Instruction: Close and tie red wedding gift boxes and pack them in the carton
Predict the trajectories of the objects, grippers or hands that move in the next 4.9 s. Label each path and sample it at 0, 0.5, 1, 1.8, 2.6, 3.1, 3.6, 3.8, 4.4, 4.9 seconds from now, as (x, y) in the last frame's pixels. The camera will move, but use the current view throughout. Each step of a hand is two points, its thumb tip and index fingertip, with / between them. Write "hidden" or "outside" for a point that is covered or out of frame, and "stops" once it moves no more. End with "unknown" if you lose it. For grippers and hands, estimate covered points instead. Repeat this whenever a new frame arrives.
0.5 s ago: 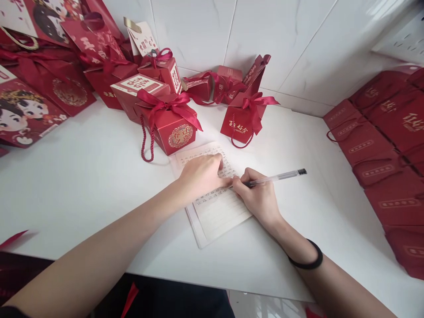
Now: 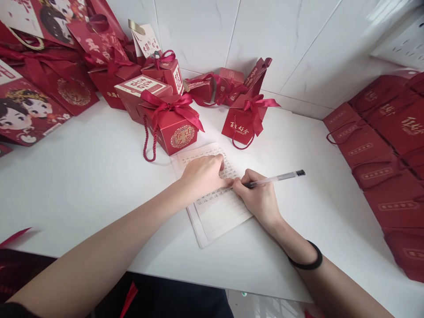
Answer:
clear pen with black grip: (273, 179) (292, 174) (253, 182) stops
red gift box with round gold emblem, bow and rope handle: (174, 125) (174, 125) (171, 129) (194, 122) (234, 165) (236, 174) (319, 143) (298, 147) stops
red gift box with cream double-happiness panel: (141, 96) (141, 96) (141, 96) (141, 96) (141, 96) (141, 96) (134, 96) (138, 100) (223, 115) (223, 115)
red floral gift box with large pale characters: (257, 79) (257, 79) (257, 79) (257, 79) (257, 79) (257, 79) (257, 79) (257, 79) (250, 75) (259, 50)
left hand: (231, 180)/(220, 172) (230, 181)/(220, 173) (154, 111)/(155, 99) (192, 144)/(145, 90) (222, 188)/(225, 132) (223, 201)/(209, 129) (153, 115)/(113, 86) (154, 114)/(110, 91) (195, 138)/(192, 125) (186, 135)/(190, 140)
right hand: (238, 181)/(251, 191) (253, 171)/(266, 184) (262, 163)/(256, 147) (259, 160)/(253, 150) (237, 187)/(220, 182) (238, 200)/(290, 146) (299, 145)/(346, 138) (283, 149)/(326, 147) (258, 79)/(256, 76) (278, 31)/(272, 39)

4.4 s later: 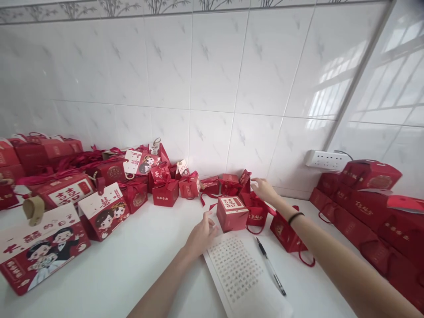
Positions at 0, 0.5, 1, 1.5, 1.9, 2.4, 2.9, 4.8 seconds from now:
red floral gift box with large pale characters: (245, 183) (246, 173) (256, 250) (252, 270) (257, 269) (258, 269) (259, 271) (172, 267)
left hand: (217, 226)/(213, 215) (211, 224)/(213, 228) (234, 225)/(235, 219) (252, 221)/(248, 225) (255, 229)/(255, 228) (248, 240)/(263, 219) (249, 238)/(265, 222) (145, 262)/(157, 261)
right hand: (251, 183)/(249, 181) (253, 165)/(252, 166) (277, 228)/(273, 231) (265, 248)/(266, 250) (258, 243)/(260, 232) (260, 240)/(259, 244) (260, 241)/(261, 243) unknown

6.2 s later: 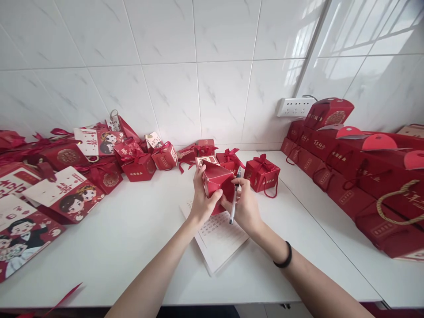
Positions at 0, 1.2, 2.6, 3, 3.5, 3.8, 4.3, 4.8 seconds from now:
clear pen with black grip: (235, 196) (233, 197) (245, 196) (234, 200) (247, 198) (248, 200) (246, 192) (242, 199)
red floral gift box with large pale characters: (218, 185) (218, 187) (218, 188) (218, 187) (222, 186) (223, 180) (212, 186) (207, 208)
left hand: (219, 188)/(204, 165) (219, 192)/(206, 168) (204, 179)/(215, 170) (210, 181)/(219, 176) (215, 184)/(221, 172) (220, 186)/(220, 169) (199, 179)/(183, 160) (191, 170)/(192, 177)
right hand: (224, 196)/(232, 185) (228, 197)/(229, 197) (231, 191)/(239, 189) (223, 199)/(230, 196) (236, 195)/(241, 193) (237, 197)/(245, 192) (228, 192)/(241, 185) (225, 207)/(236, 195)

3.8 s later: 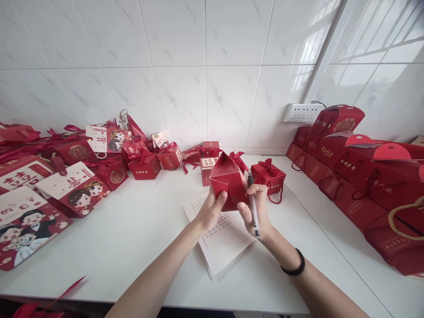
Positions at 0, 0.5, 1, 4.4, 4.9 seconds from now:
clear pen with black grip: (253, 204) (251, 195) (247, 202) hidden (240, 209)
red floral gift box with large pale characters: (228, 182) (217, 187) (211, 209) hidden hidden
left hand: (225, 188)/(225, 171) (204, 180)/(189, 160) (197, 170)/(197, 177) unknown
right hand: (242, 200)/(250, 195) (233, 195)/(246, 188) (230, 210)/(241, 198) unknown

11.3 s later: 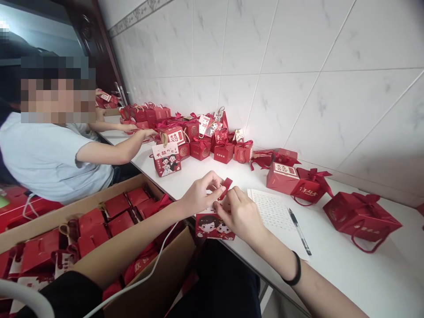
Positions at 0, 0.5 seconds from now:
left hand: (223, 187)/(217, 188) (213, 200)/(234, 186)

